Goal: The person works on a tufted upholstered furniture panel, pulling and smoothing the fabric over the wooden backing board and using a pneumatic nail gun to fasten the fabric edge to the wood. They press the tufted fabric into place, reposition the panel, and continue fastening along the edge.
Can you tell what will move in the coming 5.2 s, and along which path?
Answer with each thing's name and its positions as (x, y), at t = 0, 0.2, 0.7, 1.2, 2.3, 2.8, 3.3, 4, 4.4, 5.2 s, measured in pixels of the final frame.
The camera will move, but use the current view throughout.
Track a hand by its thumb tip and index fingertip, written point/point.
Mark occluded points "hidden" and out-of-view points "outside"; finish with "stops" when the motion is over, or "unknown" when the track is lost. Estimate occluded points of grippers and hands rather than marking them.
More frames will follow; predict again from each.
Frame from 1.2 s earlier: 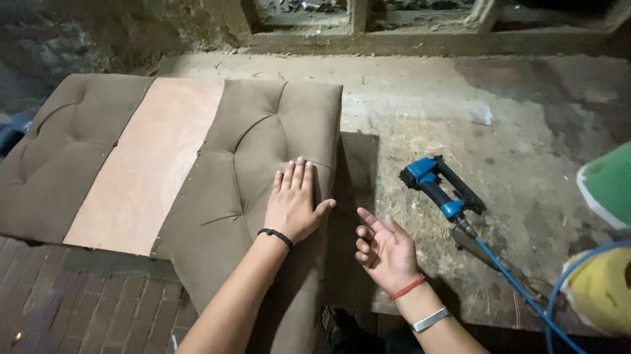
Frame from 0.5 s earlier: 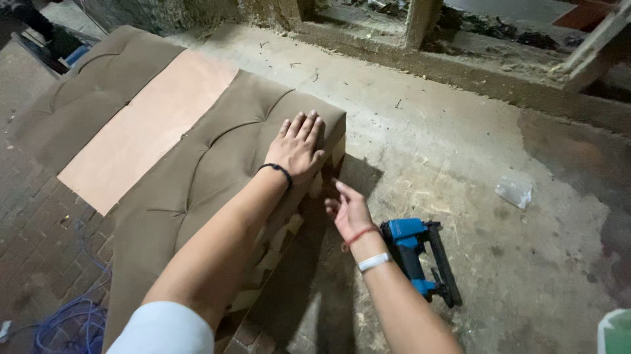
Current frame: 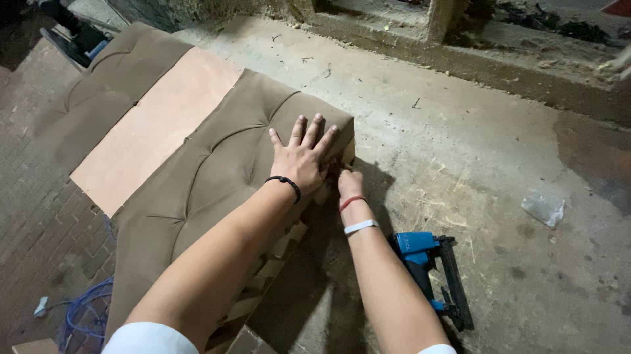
blue pneumatic nail gun: (426, 275) (426, 275) (429, 250) (371, 186) (375, 194) (402, 295) (399, 319) (399, 319) (399, 319) hidden
yellow foam container: outside outside outside outside outside outside outside outside outside (606, 336)
left hand: (326, 166)/(334, 125) (329, 167)/(335, 125) (325, 166)/(342, 124) (327, 176)/(341, 124) (327, 155)/(331, 129) (331, 154)/(337, 127) (341, 170)/(339, 127) (465, 324)/(471, 309) (580, 344)/(572, 334) outside
right hand: (333, 155)/(328, 152) (367, 200)/(372, 197) (410, 249)/(434, 239) (376, 207)/(360, 173) (366, 186)/(361, 191) (386, 310)/(390, 279) outside outside outside outside/(579, 340)

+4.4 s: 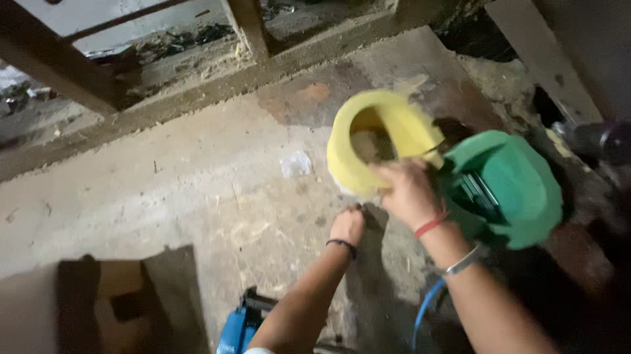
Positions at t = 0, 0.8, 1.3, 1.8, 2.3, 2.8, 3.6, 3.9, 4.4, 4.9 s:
yellow foam container: (383, 143) (359, 195) (359, 198) (365, 197) stops
left hand: (365, 208)/(361, 205) (340, 137)/(340, 134) (348, 144)/(344, 145) (292, 158)/(286, 141) (299, 165)/(287, 151) stops
right hand: (377, 188)/(369, 167) (353, 237)/(350, 213) (351, 241)/(348, 208) (350, 84)/(349, 69) (348, 79)/(341, 79) (335, 78)/(333, 73) (378, 177)/(375, 173) (357, 103)/(355, 97) (352, 100)/(354, 97) (313, 81)/(309, 81)

